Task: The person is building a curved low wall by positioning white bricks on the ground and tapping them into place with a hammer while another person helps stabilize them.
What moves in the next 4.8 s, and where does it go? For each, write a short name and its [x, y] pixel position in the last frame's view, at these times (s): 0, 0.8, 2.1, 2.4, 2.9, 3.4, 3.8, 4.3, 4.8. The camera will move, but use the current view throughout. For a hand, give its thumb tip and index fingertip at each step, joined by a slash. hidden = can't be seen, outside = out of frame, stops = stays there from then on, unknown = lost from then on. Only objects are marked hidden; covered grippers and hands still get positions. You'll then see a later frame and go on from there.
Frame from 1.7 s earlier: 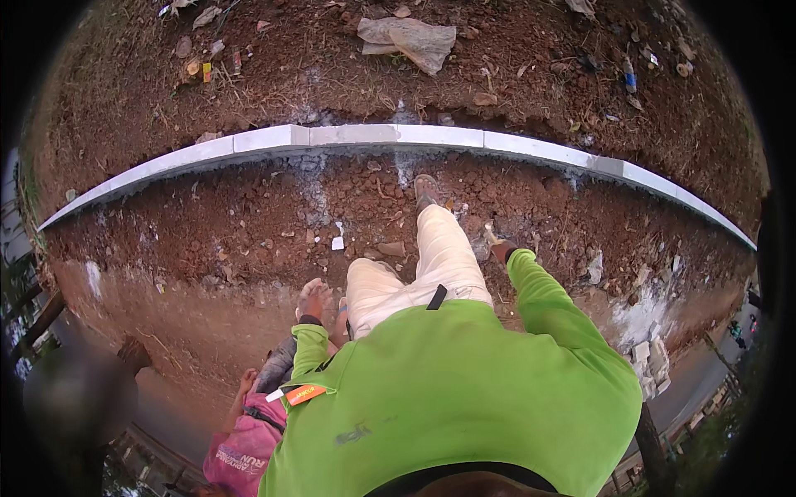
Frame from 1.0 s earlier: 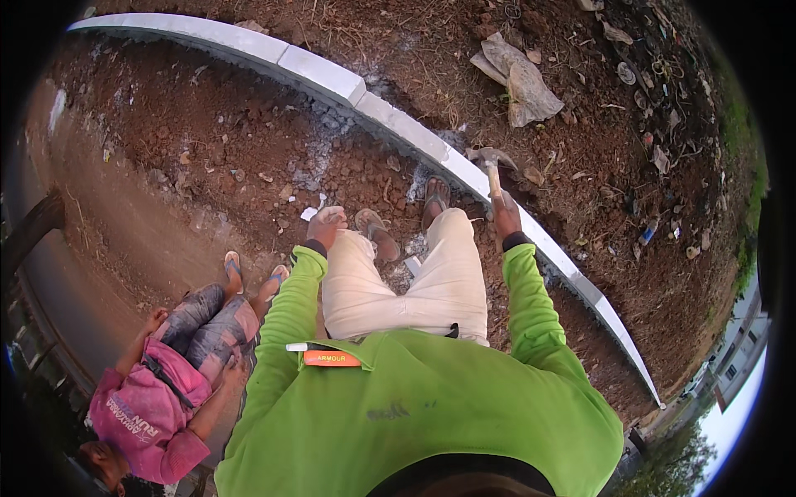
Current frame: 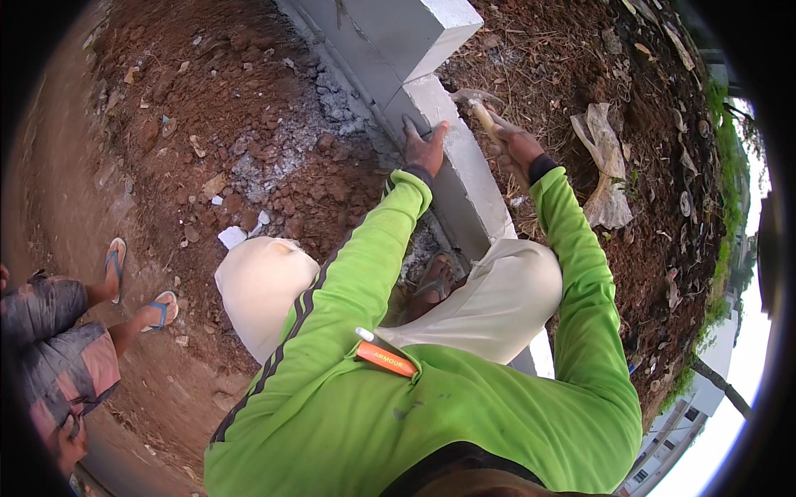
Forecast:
claw hammer with wooden handle: [483, 116] [490, 109] [478, 146] [479, 122] [500, 125] [555, 166] [573, 221] [628, 305] [567, 261]
white brick with a mortar seam: [445, 139] [445, 139] [420, 169] [402, 176] [314, 189] [219, 192] [220, 192] [207, 167] [207, 167]
right hand: [497, 127]/[487, 115] [501, 121]/[494, 108] [491, 163]/[482, 144] [492, 144]/[484, 121] [507, 142]/[503, 119] [554, 182]/[557, 164] [572, 235]/[573, 219] [630, 309]/[640, 291] [574, 273]/[576, 259]

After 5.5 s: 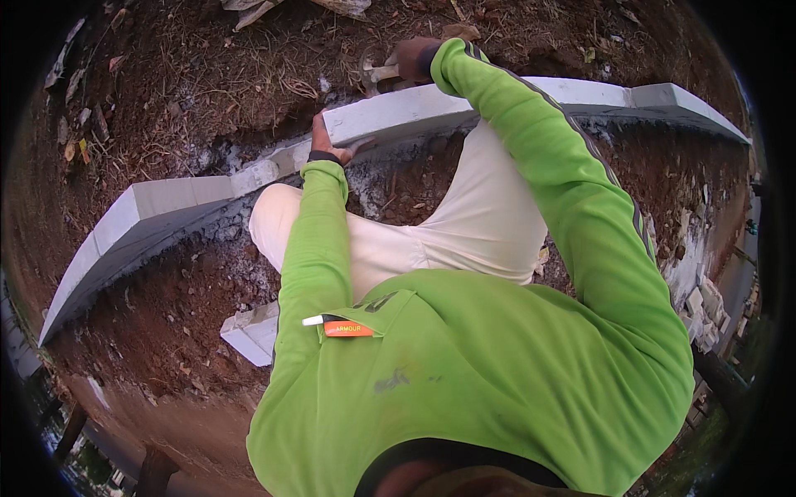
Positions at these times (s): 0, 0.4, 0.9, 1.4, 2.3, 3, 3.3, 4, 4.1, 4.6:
claw hammer with wooden handle: [386, 72] [393, 61] [416, 67] [411, 50] [391, 73] [392, 75] [379, 58] [374, 58] [377, 78] [371, 56]
right hand: [402, 67]/[390, 63] [403, 61]/[395, 56] [433, 63]/[419, 59] [428, 57]/[413, 53] [409, 67]/[392, 61] [407, 65]/[394, 59] [401, 65]/[388, 60] [398, 73]/[378, 67] [398, 76]/[378, 72] [390, 60]/[376, 53]

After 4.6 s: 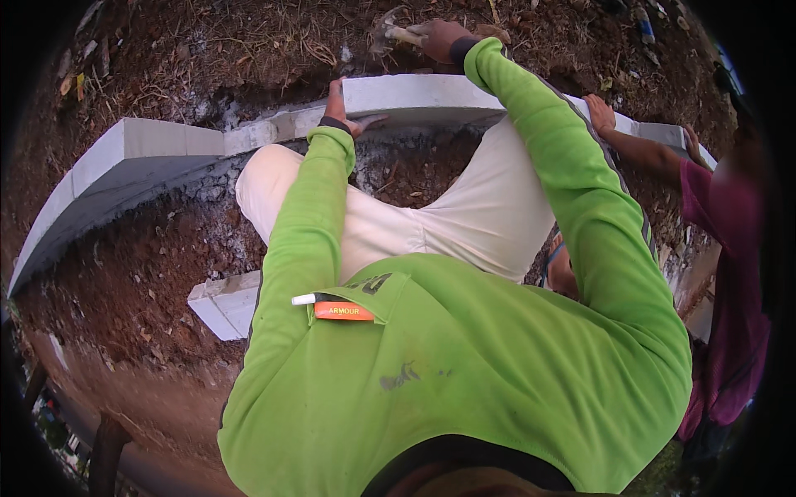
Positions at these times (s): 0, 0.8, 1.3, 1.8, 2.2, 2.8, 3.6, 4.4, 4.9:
claw hammer with wooden handle: [403, 35] [395, 40] [391, 6] [376, 55] [375, 32] [379, 52] [511, 60] [501, 42] [489, 57]
left hand: [344, 77]/[363, 77] [337, 78]/[341, 84] [429, 106]/[425, 70] stops
right hand: [421, 43]/[408, 34] [416, 43]/[402, 31] [409, 21]/[396, 12] [397, 43]/[382, 39] [392, 30]/[377, 21] [402, 41]/[385, 36] [534, 51]/[517, 42] [516, 52]/[497, 39] [513, 57]/[495, 48]

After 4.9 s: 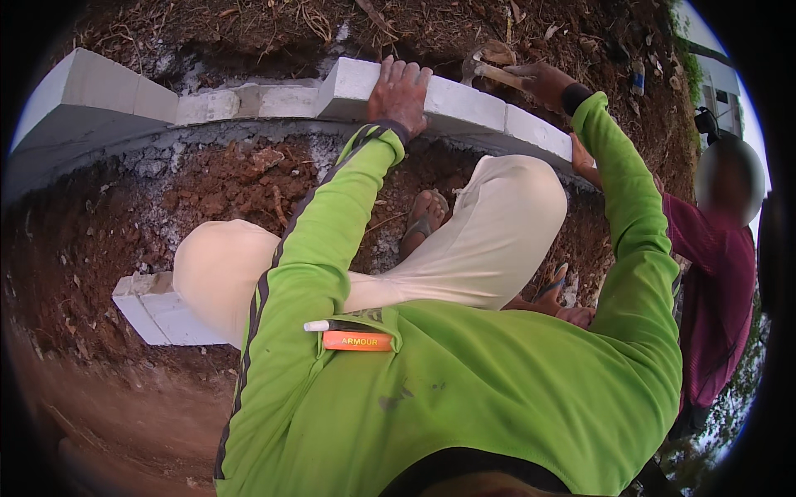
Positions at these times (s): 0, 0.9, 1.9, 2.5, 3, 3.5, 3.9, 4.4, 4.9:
claw hammer with wooden handle: [496, 75] [401, 45] [409, 19] outside [414, 19] [411, 48] stops
left hand: [425, 109]/[429, 69] [452, 98]/[455, 75] stops
right hand: [522, 81]/[505, 67] [439, 31]/[424, 21] [441, 18]/[426, 8] outside [444, 25]/[429, 12] [442, 39]/[422, 23] [443, 44]/[423, 26] [441, 49]/[418, 34] [445, 59]/[425, 41]

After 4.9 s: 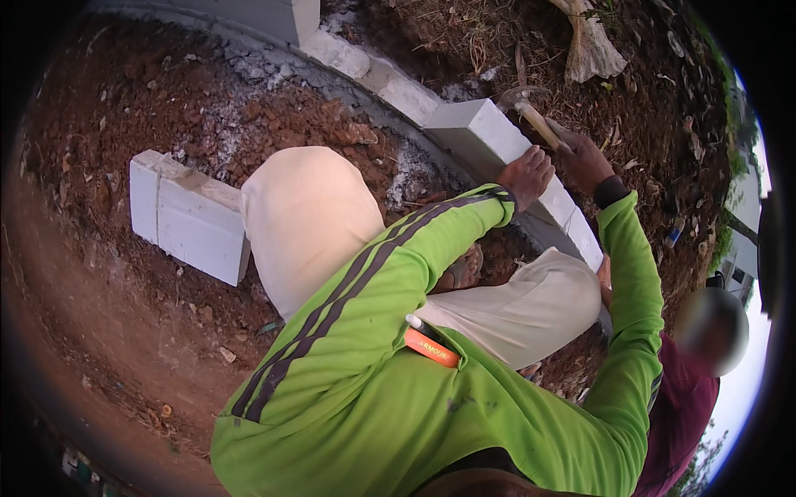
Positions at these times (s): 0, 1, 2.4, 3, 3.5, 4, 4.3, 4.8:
claw hammer with wooden handle: [535, 119] [538, 123] [472, 254] [509, 192] [504, 215] [484, 250] [502, 240] [538, 226]
left hand: [539, 183]/[549, 165] [540, 183]/[550, 166] [512, 115]/[500, 109] [504, 94]/[496, 94] [514, 92]/[498, 94] [508, 91]/[497, 95] stops
right hand: [557, 148]/[549, 124] [562, 144]/[554, 120] [517, 250]/[521, 233] [532, 217]/[547, 208] [527, 233]/[540, 219] [523, 242]/[536, 225] [525, 250]/[539, 234] [548, 249]/[562, 243]

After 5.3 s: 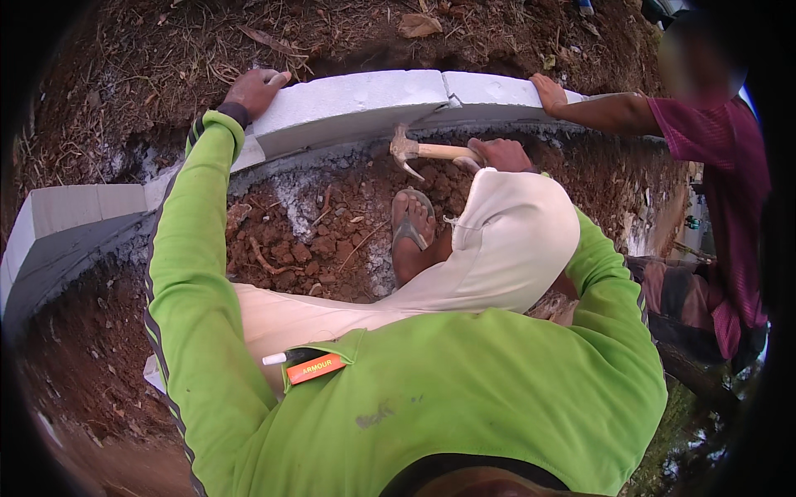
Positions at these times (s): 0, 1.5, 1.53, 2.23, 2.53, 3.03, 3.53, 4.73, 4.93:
claw hammer with wooden handle: [435, 152] [426, 176] [425, 176] [499, 254] [473, 251] [472, 244] [471, 236] stops
left hand: [291, 74]/[283, 83] [326, 124]/[330, 80] [326, 125]/[330, 80] [327, 130]/[331, 87] [328, 130]/[331, 85] [334, 129]/[334, 85] [327, 118]/[325, 77] [316, 127]/[318, 77] [311, 123]/[318, 76]
right hand: [467, 163]/[480, 151] [493, 243]/[500, 243] [493, 243]/[500, 242] [489, 255]/[497, 255] [476, 276]/[476, 275] [476, 261]/[480, 259] [473, 255]/[474, 251] [470, 250]/[469, 249] [466, 250]/[465, 249]

